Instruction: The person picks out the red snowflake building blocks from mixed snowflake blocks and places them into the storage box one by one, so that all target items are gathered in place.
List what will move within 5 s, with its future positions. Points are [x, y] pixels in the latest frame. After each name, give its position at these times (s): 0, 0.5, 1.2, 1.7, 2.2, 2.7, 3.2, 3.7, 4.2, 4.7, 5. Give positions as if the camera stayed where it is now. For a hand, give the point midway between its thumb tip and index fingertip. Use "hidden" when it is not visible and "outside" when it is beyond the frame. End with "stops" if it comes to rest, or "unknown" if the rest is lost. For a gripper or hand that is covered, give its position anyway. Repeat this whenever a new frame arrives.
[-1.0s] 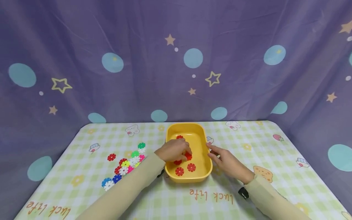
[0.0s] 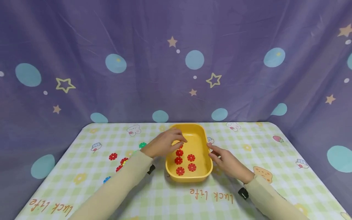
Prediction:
red snowflake block: [113, 156] [113, 156] [113, 156] [113, 158] [115, 155] [146, 145] [178, 148] [188, 150] stops
left hand: [180, 144] [121, 150] [110, 157] [112, 160] [114, 159] [144, 149] [175, 151] [185, 151] [187, 151] [166, 144] [128, 163]

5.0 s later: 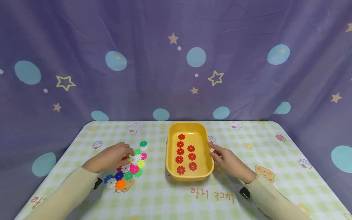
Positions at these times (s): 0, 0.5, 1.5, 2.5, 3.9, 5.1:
red snowflake block: [125, 160] [125, 160] [124, 161] [130, 151] [128, 150] [178, 138]
left hand: [129, 161] [125, 164] [122, 164] [126, 157] [127, 152] [175, 140]

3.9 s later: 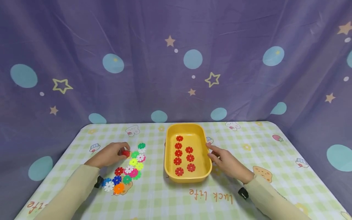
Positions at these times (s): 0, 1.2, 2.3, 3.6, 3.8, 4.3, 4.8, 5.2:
red snowflake block: [126, 153] [176, 140] [187, 143] [189, 147] stops
left hand: [125, 155] [173, 142] [183, 145] [152, 137] [129, 155] [115, 174] stops

